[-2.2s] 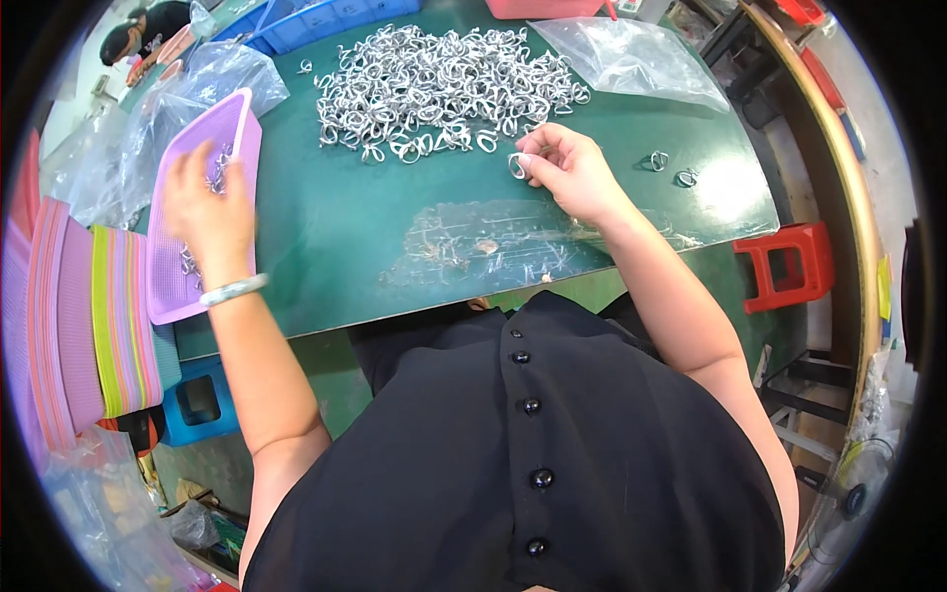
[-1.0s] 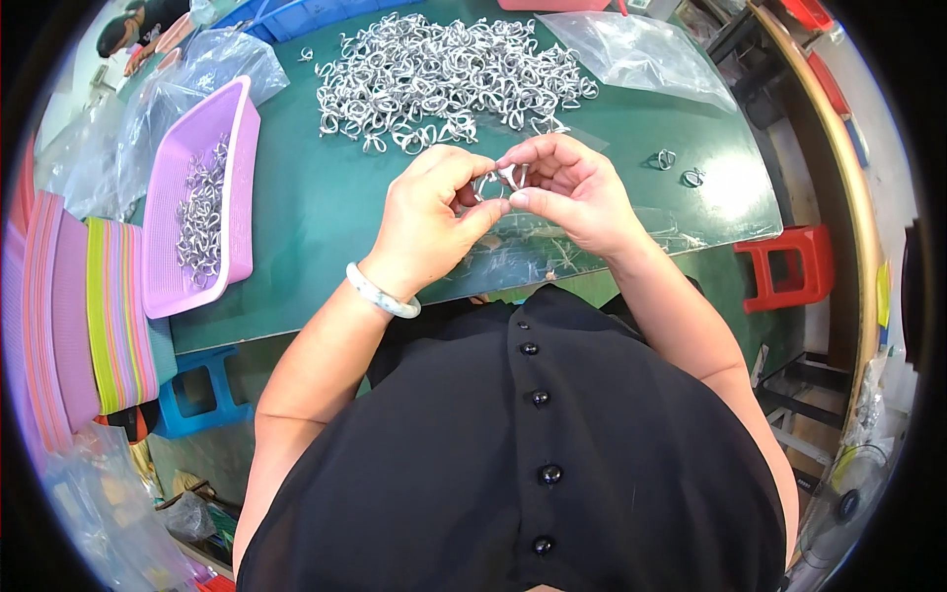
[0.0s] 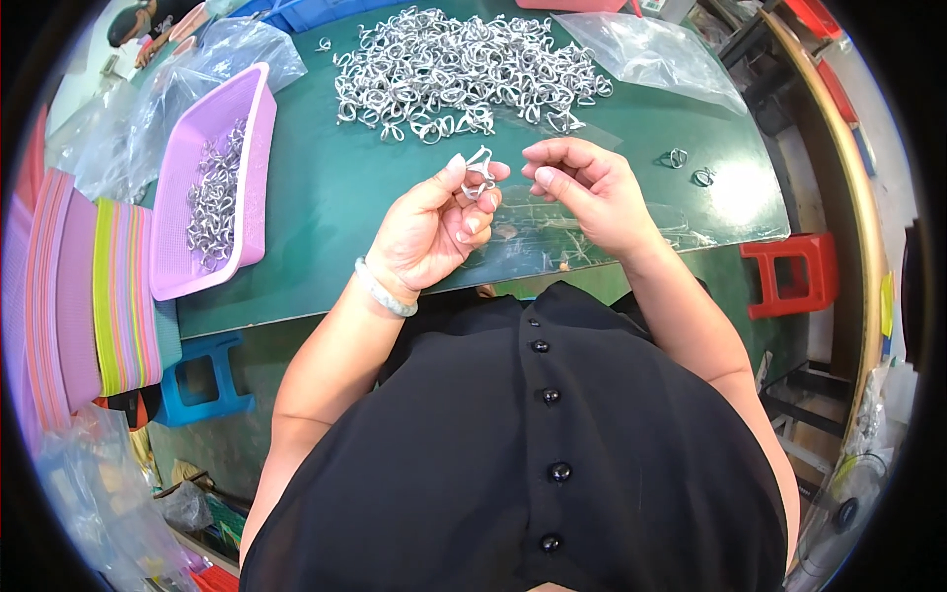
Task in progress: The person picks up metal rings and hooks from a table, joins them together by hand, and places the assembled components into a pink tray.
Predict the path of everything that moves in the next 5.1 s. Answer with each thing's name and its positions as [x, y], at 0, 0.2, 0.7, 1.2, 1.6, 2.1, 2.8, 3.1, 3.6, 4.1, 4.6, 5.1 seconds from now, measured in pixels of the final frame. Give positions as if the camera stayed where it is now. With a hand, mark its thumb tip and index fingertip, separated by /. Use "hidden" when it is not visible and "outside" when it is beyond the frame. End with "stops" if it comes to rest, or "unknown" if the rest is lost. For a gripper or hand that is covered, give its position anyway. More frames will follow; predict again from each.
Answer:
silver metal ring: hidden hidden hidden [503, 131] [504, 144] [497, 150] [706, 125] [704, 151] stops
silver metal ring: hidden hidden hidden hidden [479, 132] [484, 140] [491, 152] [490, 156] [480, 152] [488, 153] stops
silver metal ring: hidden hidden hidden hidden hidden hidden hidden hidden [530, 114] [513, 147] stops
left hand: [453, 156]/[502, 172] [435, 156]/[486, 171] [216, 145]/[187, 133] [464, 134]/[470, 107] [470, 147]/[471, 120] [493, 168]/[493, 139] [463, 152]/[463, 127] [492, 170]/[487, 139] [479, 161]/[479, 142] [482, 153]/[489, 135] [484, 159]/[486, 132] [482, 159]/[491, 142]
right hand: [542, 173]/[528, 152] [537, 173]/[522, 156] [510, 137]/[500, 112] [507, 148]/[513, 140] [509, 154]/[512, 129] [513, 162]/[505, 142] [714, 131]/[713, 123] [712, 133]/[712, 125] [529, 115]/[536, 110] [531, 137]/[529, 143] [525, 144]/[518, 143] [520, 145]/[510, 144]

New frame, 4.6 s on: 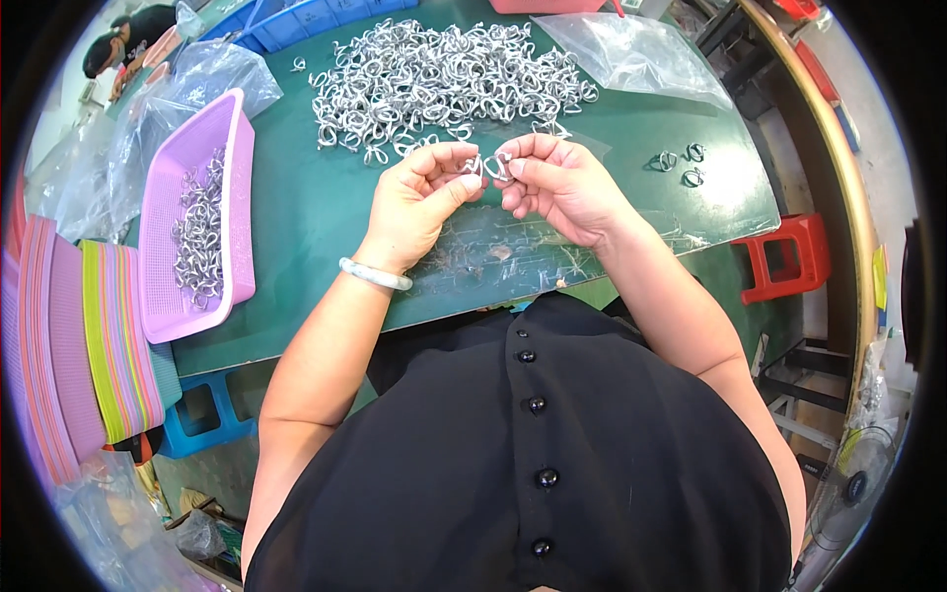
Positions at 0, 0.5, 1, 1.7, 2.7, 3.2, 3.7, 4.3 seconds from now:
silver metal ring: [473, 169] [477, 169] [476, 176] [433, 166] hidden hidden hidden hidden
silver metal ring: [497, 167] [502, 165] [496, 177] [444, 158] hidden hidden hidden hidden
silver metal ring: hidden hidden hidden hidden [421, 141] [435, 147] [445, 160] [446, 160]
silver metal ring: hidden hidden hidden hidden [462, 140] [481, 158] [466, 162] [469, 154]
left hand: [473, 179]/[473, 150] [471, 180]/[479, 161] [486, 193]/[484, 150] [423, 146]/[457, 154] [425, 173]/[442, 142] [427, 138]/[432, 142] [425, 145]/[443, 153] [451, 171]/[459, 142]
right hand: [514, 161]/[507, 160] [510, 162]/[499, 162] [506, 177]/[492, 172] [503, 168]/[494, 172] [468, 146]/[473, 137] [491, 156]/[488, 137] [482, 166]/[477, 156] [491, 169]/[488, 160]

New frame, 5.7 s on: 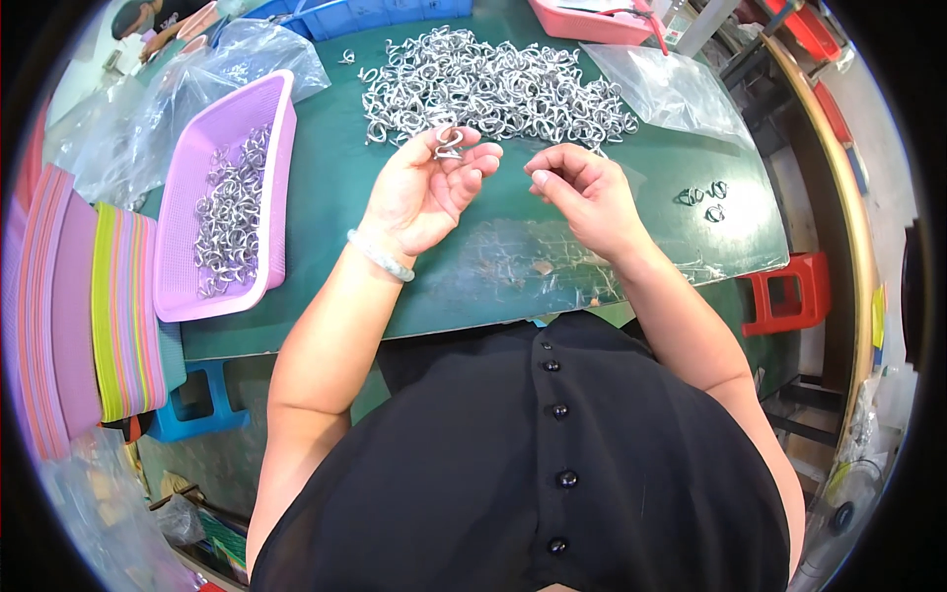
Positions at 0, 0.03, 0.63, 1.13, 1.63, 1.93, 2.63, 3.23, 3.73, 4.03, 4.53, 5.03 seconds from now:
silver metal ring: hidden hidden [459, 165] [466, 176] [481, 188] [472, 185] hidden hidden hidden hidden [477, 197] [477, 197]
silver metal ring: hidden hidden hidden [524, 163] [522, 185] [536, 176] [549, 177] [545, 186] [528, 169] [494, 158] [415, 112] hidden
silver metal ring: hidden hidden hidden [508, 166] [509, 192] [512, 182] [516, 176] [527, 189] [523, 184] [499, 174] [423, 127] hidden
left hand: [437, 127]/[466, 137] [430, 124]/[460, 134] [385, 159]/[379, 129] [459, 179]/[452, 168] [488, 204]/[469, 197] [479, 212]/[459, 191] [522, 186]/[515, 165] [531, 209]/[548, 152] [514, 167]/[530, 161] [485, 152]/[514, 160] [399, 102]/[437, 102] [354, 137]/[357, 102]
right hand: [535, 175]/[530, 168] [535, 174]/[530, 168] [505, 148]/[497, 129] [530, 167]/[524, 145] [529, 189]/[529, 178] [542, 186]/[538, 173] [553, 188]/[552, 173] [555, 198]/[560, 191] [555, 187]/[552, 168] [553, 187]/[549, 170] [552, 185]/[546, 169] [496, 161]/[482, 140]

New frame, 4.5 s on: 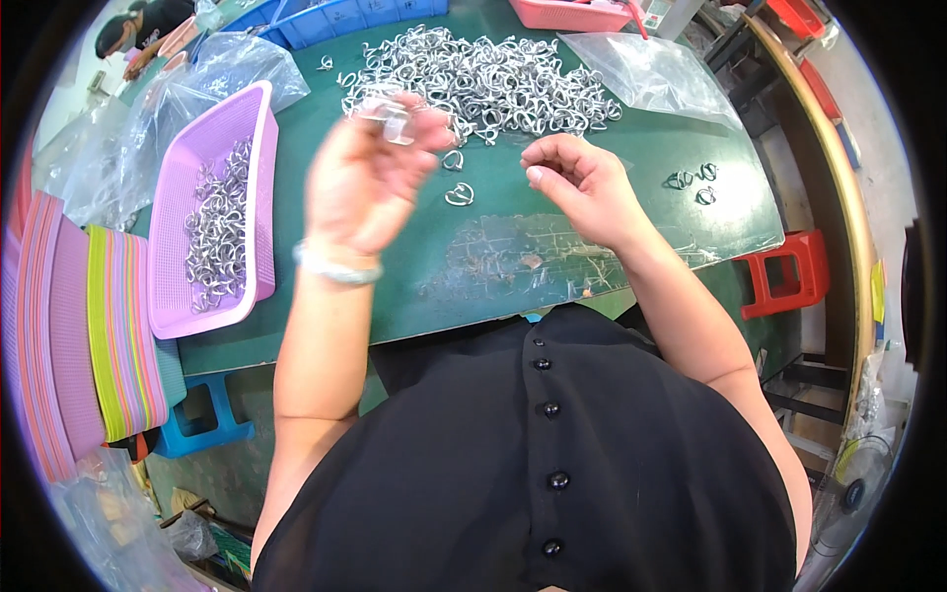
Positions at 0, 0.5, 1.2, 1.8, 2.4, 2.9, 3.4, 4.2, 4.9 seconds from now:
silver metal ring: [460, 194] [460, 194] [461, 175] [468, 173] [479, 179] [446, 172] [400, 153] hidden hidden
silver metal ring: [453, 160] [453, 160] [487, 160] [493, 172] [489, 179] [453, 163] [409, 143] hidden hidden
silver metal ring: hidden hidden hidden hidden hidden hidden hidden [491, 141] [661, 154]
left hand: [370, 105]/[408, 101] [330, 143]/[330, 109] [465, 191]/[455, 182] [474, 189]/[470, 144] [486, 197]/[490, 155] [426, 155]/[472, 158] [379, 137]/[424, 137] [423, 150]/[426, 137] [425, 172]/[427, 164]
right hand: [535, 177]/[528, 162] [477, 156]/[461, 137] [500, 171]/[495, 166] [506, 188]/[501, 180] [503, 189]/[490, 177] [523, 167]/[508, 154] [524, 171]/[511, 161] [503, 138]/[500, 132] [670, 157]/[663, 157]

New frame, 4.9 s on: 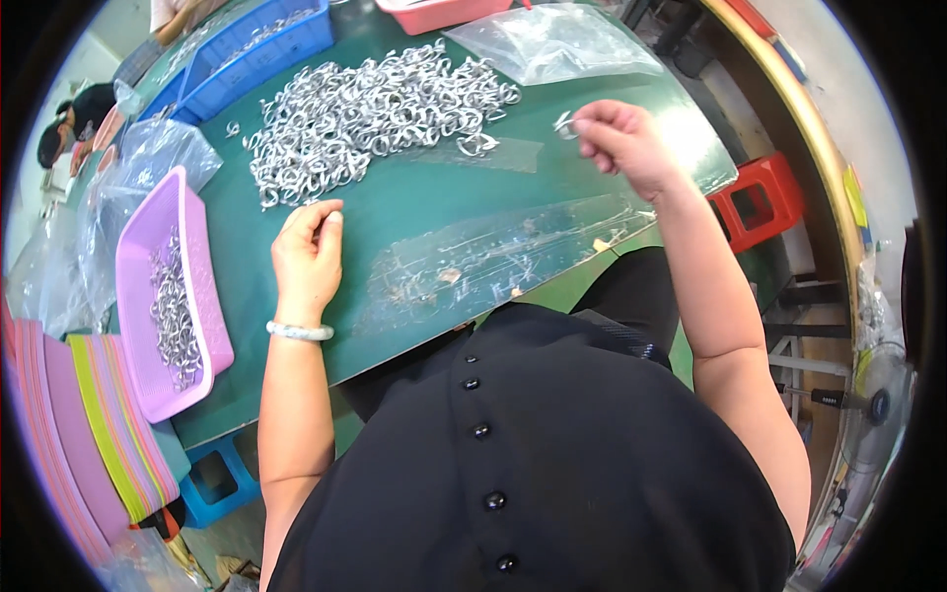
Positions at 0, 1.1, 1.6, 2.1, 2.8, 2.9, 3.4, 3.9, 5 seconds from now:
silver metal ring: [565, 126] [647, 139] stops
silver metal ring: hidden hidden hidden [391, 229] [360, 198] [358, 195] [370, 201] [368, 198] [380, 202]
left hand: [334, 214]/[336, 206] [369, 198]/[370, 190] [350, 203]/[346, 190] [388, 241]/[380, 215] [353, 193]/[361, 193] [350, 191]/[357, 194] [359, 198]/[365, 194] [377, 205]/[369, 180] [396, 215]/[383, 184]
right hand: [579, 125]/[573, 127] [435, 151]/[415, 128] [415, 187]/[393, 145] [415, 202]/[398, 185] [415, 202]/[398, 182] [402, 213]/[384, 188] [393, 213]/[384, 190] [407, 185]/[392, 166] [402, 188]/[392, 179]

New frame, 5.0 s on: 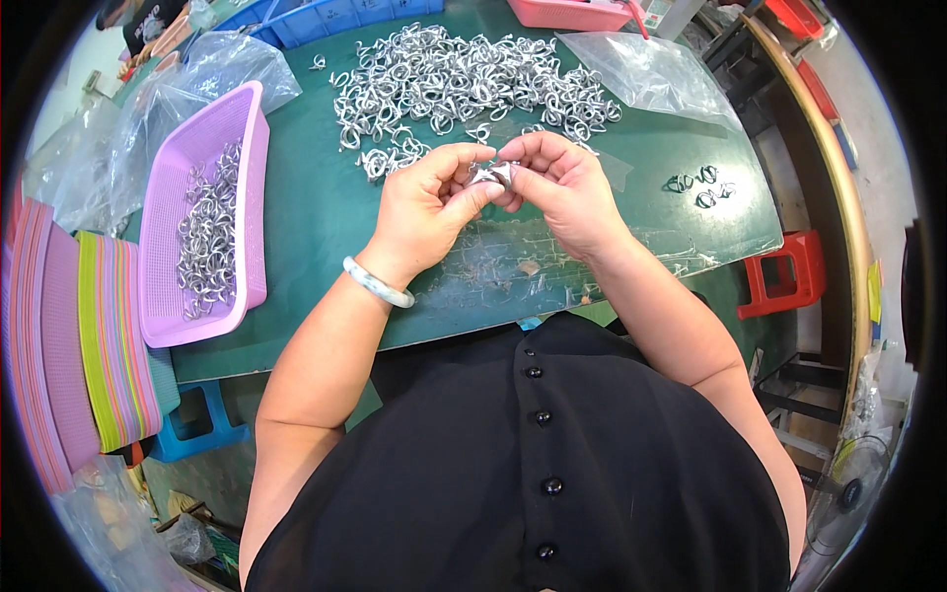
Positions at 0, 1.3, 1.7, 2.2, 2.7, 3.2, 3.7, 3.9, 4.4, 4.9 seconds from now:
silver metal ring: [482, 175] [447, 153] [435, 151] hidden hidden hidden hidden hidden hidden hidden
silver metal ring: [502, 175] [458, 140] [446, 138] hidden hidden hidden hidden hidden hidden hidden
silver metal ring: hidden hidden hidden hidden [478, 186] [465, 156] [474, 156] [475, 156] [469, 152] [467, 152]
left hand: [496, 192]/[490, 158] [428, 139]/[461, 156] [419, 132]/[452, 143] [168, 175]/[121, 196] [476, 202]/[480, 165] [481, 166]/[467, 159] [477, 176]/[443, 95] [473, 178]/[445, 93] [469, 156]/[482, 139] [436, 137]/[484, 148]
right hand: [511, 168]/[501, 157] [521, 161]/[506, 139] [528, 155]/[514, 135] [497, 179]/[491, 141] [511, 175]/[503, 142] [513, 178]/[503, 135] [515, 183]/[505, 134] [512, 187]/[504, 140] [516, 183]/[509, 136] [512, 174]/[507, 131]

